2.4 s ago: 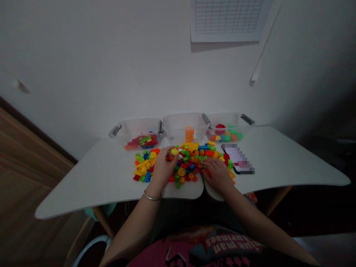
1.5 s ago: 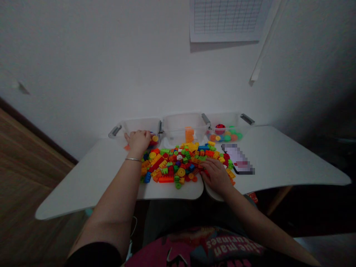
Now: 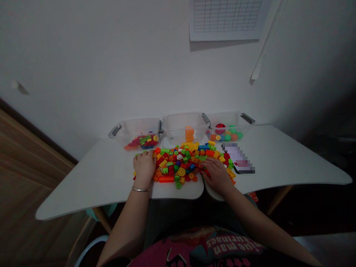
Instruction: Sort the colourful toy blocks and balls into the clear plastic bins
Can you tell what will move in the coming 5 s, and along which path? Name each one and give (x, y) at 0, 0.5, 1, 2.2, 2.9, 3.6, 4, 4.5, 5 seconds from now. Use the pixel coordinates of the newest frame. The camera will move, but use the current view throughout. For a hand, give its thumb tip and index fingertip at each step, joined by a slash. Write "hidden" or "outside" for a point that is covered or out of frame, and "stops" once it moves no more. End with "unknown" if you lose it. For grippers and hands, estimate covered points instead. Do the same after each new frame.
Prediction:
yellow round toy piece: (153, 151) (153, 148) (144, 124) (151, 138) stops
yellow round toy piece: (181, 171) (181, 171) (181, 171) (181, 171) (180, 164) (178, 156) (141, 131) (142, 134) (143, 138)
left hand: (154, 157)/(153, 154) (154, 150)/(153, 147) (142, 127)/(143, 120) (171, 151)/(176, 144) (184, 175)/(188, 170) (177, 159)/(178, 146) (143, 131)/(139, 127) (146, 133)/(149, 135) (147, 134)/(149, 129)

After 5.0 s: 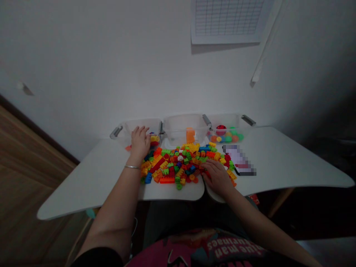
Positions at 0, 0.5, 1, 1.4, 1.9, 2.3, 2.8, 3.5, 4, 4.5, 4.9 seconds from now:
small red toy piece: hidden hidden hidden (169, 160) (138, 129) (147, 133) hidden hidden hidden hidden hidden
small green toy piece: hidden hidden hidden hidden hidden hidden hidden hidden (152, 157) (141, 135) (142, 135)
left hand: (149, 135)/(150, 129) (178, 176)/(180, 171) (177, 180)/(179, 178) (173, 162)/(173, 160) (138, 128)/(140, 126) (145, 133)/(149, 133) (146, 132)/(150, 135) (153, 159)/(155, 156) (152, 160)/(156, 158) (140, 137)/(144, 132) (141, 134)/(144, 131)

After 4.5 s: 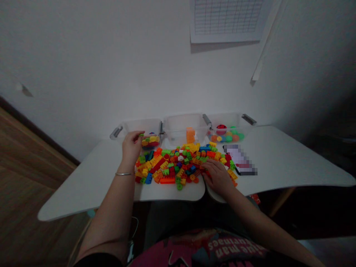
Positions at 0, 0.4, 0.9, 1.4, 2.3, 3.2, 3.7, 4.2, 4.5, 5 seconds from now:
long red block: hidden hidden hidden hidden hidden (224, 175) (224, 175) (221, 175) (221, 173) (221, 166)
left hand: (140, 137)/(144, 133) (141, 134)/(144, 131) (144, 134)/(146, 136) (153, 144)/(153, 136) (177, 173)/(175, 158) (173, 169)/(173, 159) stops
right hand: (204, 172)/(200, 167) (204, 172)/(201, 167) (204, 172)/(200, 167) (204, 172)/(201, 167) (204, 172)/(200, 167) (226, 179)/(224, 172) (230, 180)/(223, 171) (222, 177)/(221, 173) (224, 174)/(223, 171) (223, 170)/(223, 165)

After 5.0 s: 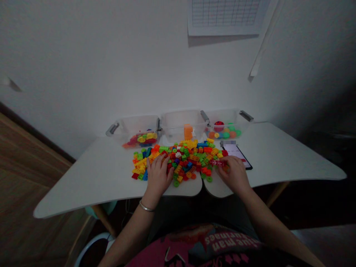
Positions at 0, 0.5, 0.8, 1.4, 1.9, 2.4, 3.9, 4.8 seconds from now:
long red block: (217, 162) (199, 170) (195, 170) (193, 167) (152, 139) (138, 126) hidden hidden
left hand: (171, 166)/(170, 157) (174, 169)/(175, 157) (190, 175)/(192, 168) (187, 171)/(188, 165) (149, 145)/(146, 140) (135, 130)/(134, 125) (162, 156)/(158, 144) (173, 168)/(172, 158)
right hand: (220, 166)/(220, 161) (202, 172)/(200, 167) (201, 172)/(198, 167) (199, 173)/(196, 162) (201, 169)/(199, 159) (201, 170)/(198, 160) (201, 171)/(199, 161) (195, 168)/(191, 160)

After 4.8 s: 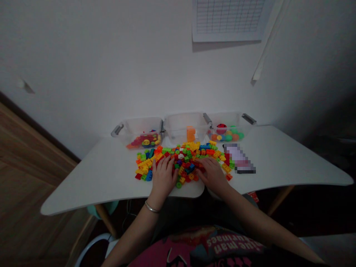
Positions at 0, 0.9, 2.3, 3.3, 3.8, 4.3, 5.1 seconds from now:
small blue block: (192, 167) (186, 165) (187, 165) (199, 122) (195, 132) (200, 138) (200, 138)
right hand: (198, 169)/(194, 161) (184, 167)/(181, 162) (189, 168)/(185, 163) (201, 121)/(201, 118) (195, 125)/(198, 130) (197, 131)/(194, 126) (191, 166)/(188, 165)

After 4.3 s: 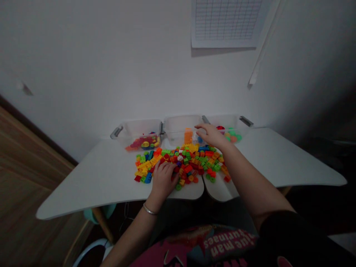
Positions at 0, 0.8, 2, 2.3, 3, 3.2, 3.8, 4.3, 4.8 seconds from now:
small orange block: hidden hidden hidden (190, 160) (195, 132) (194, 137) stops
right hand: (197, 132)/(194, 128) (191, 167)/(188, 167) (189, 168)/(189, 166) (192, 161)/(191, 158) (195, 128)/(194, 131) (192, 130)/(194, 132) (191, 142)/(189, 139) (195, 161)/(195, 159) (196, 160)/(194, 156)

